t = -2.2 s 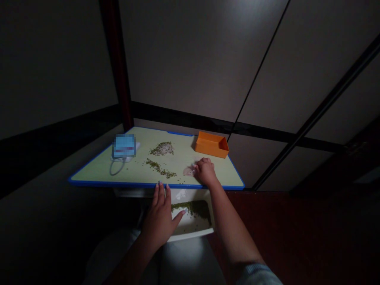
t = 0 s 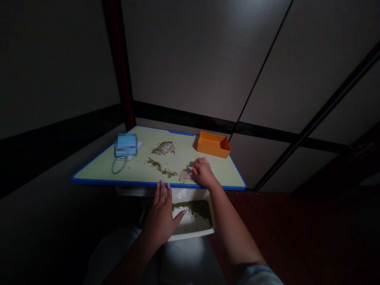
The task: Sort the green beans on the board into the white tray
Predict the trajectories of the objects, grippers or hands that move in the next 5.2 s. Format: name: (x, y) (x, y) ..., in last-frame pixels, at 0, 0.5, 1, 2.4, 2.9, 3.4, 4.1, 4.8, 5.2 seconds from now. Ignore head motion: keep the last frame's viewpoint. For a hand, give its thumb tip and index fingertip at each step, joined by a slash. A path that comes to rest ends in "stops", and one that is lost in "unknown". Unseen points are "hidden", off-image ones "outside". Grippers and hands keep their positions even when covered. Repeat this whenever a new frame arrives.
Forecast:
translucent pink plastic scraper: (185, 175) (184, 175) (184, 175) (181, 177) (182, 177) (184, 178) (181, 177) (187, 172) (191, 168)
right hand: (191, 168)/(192, 172) (190, 168)/(191, 172) (190, 169)/(190, 172) (185, 172)/(186, 172) (187, 171)/(188, 172) (188, 171)/(188, 172) (187, 170)/(189, 173) (192, 167)/(194, 170) (196, 163)/(198, 166)

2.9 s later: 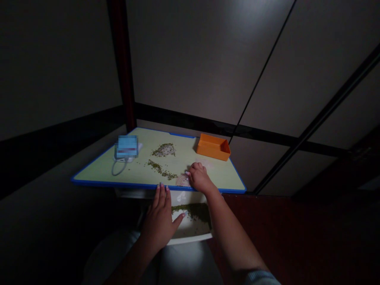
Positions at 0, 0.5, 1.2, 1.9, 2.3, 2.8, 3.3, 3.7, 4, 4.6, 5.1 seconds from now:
translucent pink plastic scraper: (182, 180) (184, 181) (180, 179) (187, 174) (191, 170) (205, 165) (175, 173) (166, 176) (166, 173) (181, 168) (187, 164)
left hand: (181, 211)/(169, 189) (181, 211)/(169, 189) (181, 211)/(168, 190) (181, 210)/(168, 189) (181, 211)/(168, 189) (181, 210)/(168, 189) (177, 208)/(161, 190) (175, 207)/(161, 190) (174, 207)/(160, 190) (176, 207)/(162, 190) (179, 208)/(167, 188)
right hand: (187, 174)/(188, 174) (188, 174)/(188, 174) (187, 173)/(189, 175) (192, 169)/(194, 172) (196, 166)/(198, 168) (210, 163)/(211, 165) (184, 166)/(185, 172) (171, 171)/(174, 174) (168, 171)/(172, 172) (184, 165)/(185, 167) (192, 160)/(192, 164)

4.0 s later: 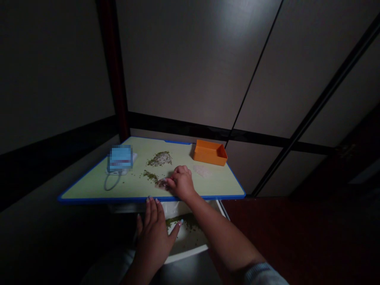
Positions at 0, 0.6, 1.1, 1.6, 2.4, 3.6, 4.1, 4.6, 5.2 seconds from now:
translucent pink plastic scraper: (163, 184) (178, 177) (185, 172) (175, 169) (171, 179) (186, 175) (182, 182) (184, 174) (162, 165)
bunch of loose green beans: (154, 179) (159, 179) (161, 180) (161, 181) (159, 183) (164, 184) (161, 184) stops
left hand: (174, 220)/(158, 202) (175, 220)/(159, 202) (179, 220)/(165, 200) (182, 224)/(169, 201) (182, 225)/(169, 203) (180, 222)/(166, 201) (178, 222)/(164, 200) (175, 223)/(166, 200) (173, 226)/(166, 202)
right hand: (166, 181)/(170, 182) (182, 174)/(183, 176) (190, 168)/(190, 171) (179, 165)/(181, 168) (174, 172)/(175, 174) (191, 170)/(192, 173) (186, 175)/(185, 175) (188, 169)/(189, 171) (163, 164)/(167, 163)

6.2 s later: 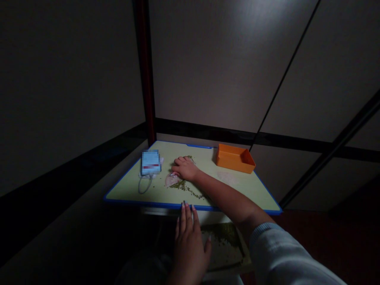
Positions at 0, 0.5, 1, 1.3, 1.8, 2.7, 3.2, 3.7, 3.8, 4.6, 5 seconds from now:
translucent pink plastic scraper: (172, 180) (183, 183) (195, 186) (201, 185) (206, 186) (222, 182) (221, 185) (219, 187) (219, 188) (221, 195) (222, 190)
bunch of loose green beans: (185, 188) (188, 191) (192, 193) (192, 193) (193, 193) stops
left hand: (202, 239)/(193, 209) (201, 236)/(192, 208) (201, 233)/(191, 208) (200, 231)/(191, 207) (199, 229)/(190, 205) (204, 229)/(191, 205) stops
right hand: (171, 175)/(173, 171) (181, 179)/(183, 175) (195, 180)/(196, 177) (202, 181)/(203, 178) (208, 181)/(209, 180) (230, 179)/(228, 182) (227, 183)/(225, 182) (226, 186)/(223, 184) (226, 186)/(223, 185) (229, 192)/(223, 190) (231, 188)/(227, 186)

